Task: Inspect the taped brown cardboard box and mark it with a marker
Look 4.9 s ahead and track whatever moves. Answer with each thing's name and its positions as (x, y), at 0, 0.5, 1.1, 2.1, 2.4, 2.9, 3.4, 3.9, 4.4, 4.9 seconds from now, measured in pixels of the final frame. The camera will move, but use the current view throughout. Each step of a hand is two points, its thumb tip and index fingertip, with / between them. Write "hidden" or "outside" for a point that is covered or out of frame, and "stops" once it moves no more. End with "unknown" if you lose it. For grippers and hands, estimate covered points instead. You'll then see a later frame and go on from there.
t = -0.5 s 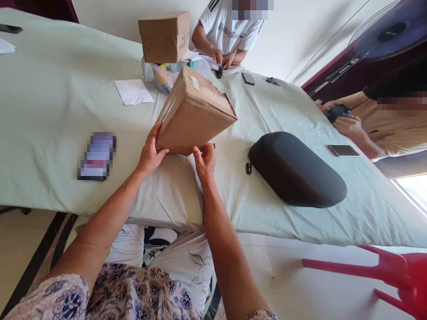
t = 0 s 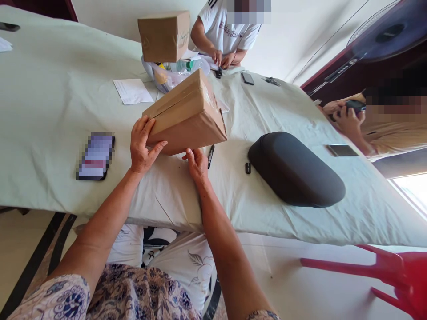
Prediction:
taped brown cardboard box: (185, 114) (175, 121) (174, 135) (161, 129) (159, 129) (165, 129) (179, 132) stops
left hand: (166, 144)/(154, 121) (157, 138)/(150, 124) (161, 142)/(158, 133) (141, 132)/(143, 129) (133, 129)/(136, 130) (144, 132)/(146, 129) (176, 150)/(158, 143) (154, 140)/(144, 125) (160, 138)/(138, 117) (170, 143)/(142, 123)
right hand: (186, 148)/(184, 151) (182, 150)/(182, 161) (211, 147)/(202, 149) (189, 147)/(189, 146) (188, 147)/(189, 146) (190, 150)/(192, 146) (188, 151)/(215, 138) (211, 147)/(213, 138) (194, 148)/(211, 136) (191, 147)/(207, 140)

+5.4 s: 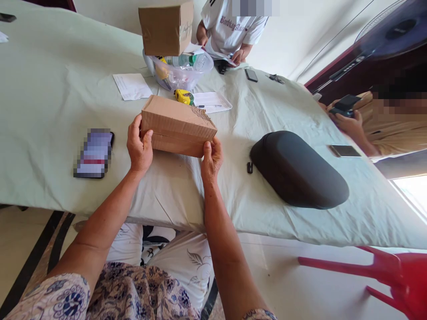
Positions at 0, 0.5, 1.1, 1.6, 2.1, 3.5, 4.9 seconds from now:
left hand: (150, 130)/(141, 115) (158, 131)/(144, 127) (167, 138)/(148, 124) (148, 131)/(140, 120) (140, 133)/(137, 121) (152, 149)/(145, 137) (148, 126)/(146, 124)
right hand: (208, 143)/(207, 135) (203, 143)/(208, 143) (199, 143)/(208, 143) (207, 144)/(206, 140) (204, 147)/(211, 138) (204, 141)/(201, 144) (208, 142)/(208, 149)

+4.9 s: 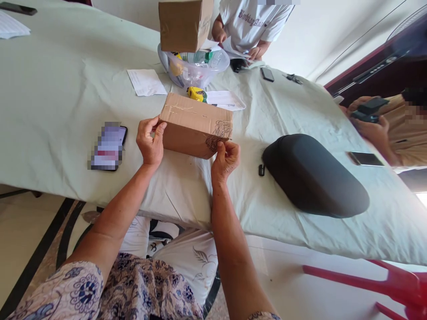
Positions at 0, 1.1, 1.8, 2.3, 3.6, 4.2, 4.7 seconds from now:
taped brown cardboard box: (195, 126) (195, 126) (199, 122) (193, 122) (181, 118) (185, 117) (190, 117)
black marker pen: hidden hidden hidden hidden (245, 154) (251, 146) (235, 146)
left hand: (163, 122)/(160, 120) (155, 119)/(155, 119) (194, 132)/(185, 114) (223, 142)/(218, 132) (181, 119)/(167, 102) (176, 123)/(170, 105) (180, 125)/(175, 108)
right hand: (222, 141)/(221, 148) (227, 141)/(222, 143) (237, 140)/(235, 129) (229, 140)/(223, 134) (224, 148)/(228, 142) (233, 141)/(233, 130) (213, 150)/(211, 142)

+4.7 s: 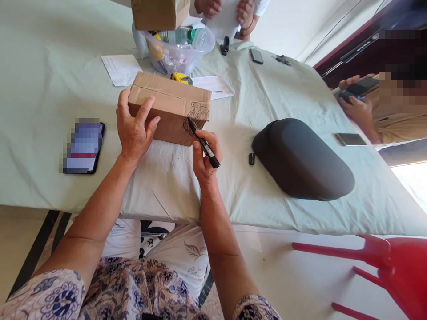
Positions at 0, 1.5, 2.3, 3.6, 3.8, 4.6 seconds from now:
black marker pen: (204, 143) (211, 143) (220, 136) stops
smartphone with lit screen: (83, 147) (83, 147) hidden (126, 169) (137, 172) (190, 142)
left hand: (161, 118)/(153, 99) (132, 123)/(121, 104) unknown
right hand: (197, 144)/(195, 135) (198, 142)/(209, 134) (221, 132)/(228, 125) (210, 137)/(194, 151) (191, 158)/(182, 161) (182, 180)/(179, 177)

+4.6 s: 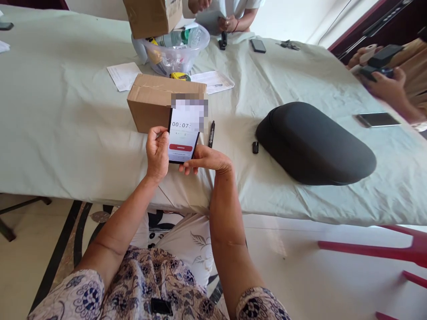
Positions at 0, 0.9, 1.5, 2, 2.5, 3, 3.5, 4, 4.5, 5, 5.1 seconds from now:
taped brown cardboard box: (165, 104) (165, 104) (165, 104) (168, 103) (171, 103) (161, 105) (161, 114) (180, 116) (165, 107) (173, 98) (171, 99)
smartphone with lit screen: (185, 132) (103, 146) stops
left hand: (167, 132)/(166, 133) (92, 136)/(88, 141) (133, 113)/(121, 101) (160, 127)/(131, 104) (173, 134)/(135, 105) (135, 119)/(129, 114) (137, 121)/(128, 114) (148, 133)/(142, 121) (153, 126)/(136, 110) (176, 141)/(168, 116) (175, 139)/(168, 117)
right hand: (181, 168)/(180, 168) (200, 127)/(201, 128) (204, 133)/(212, 120) (186, 137)/(199, 118) (180, 133)/(203, 117) (196, 128)/(197, 126) (197, 124)/(202, 116) (218, 120)/(228, 101) (190, 128)/(195, 115) (183, 131)/(186, 128) (186, 129)/(188, 126)

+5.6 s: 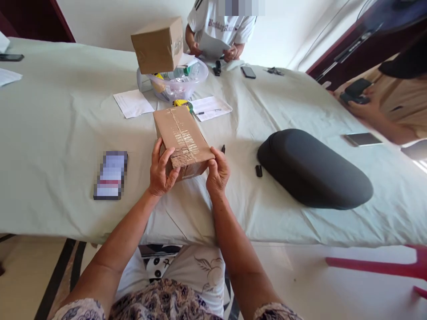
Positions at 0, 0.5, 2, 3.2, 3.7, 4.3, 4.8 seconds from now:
taped brown cardboard box: (182, 142) (169, 132) (172, 140) (180, 148) (179, 150) (176, 146) (172, 140)
left hand: (179, 169)/(173, 149) (156, 157)/(149, 140) (145, 150)/(149, 151) (162, 164)/(160, 141) (161, 167)/(155, 139) (161, 166)/(156, 146) (137, 156)/(141, 146)
right hand: (210, 159)/(207, 149) (195, 158)/(195, 149) (185, 171)/(191, 150) (198, 171)/(196, 163) (197, 170)/(196, 160) (193, 169)/(193, 152) (189, 166)/(191, 151)

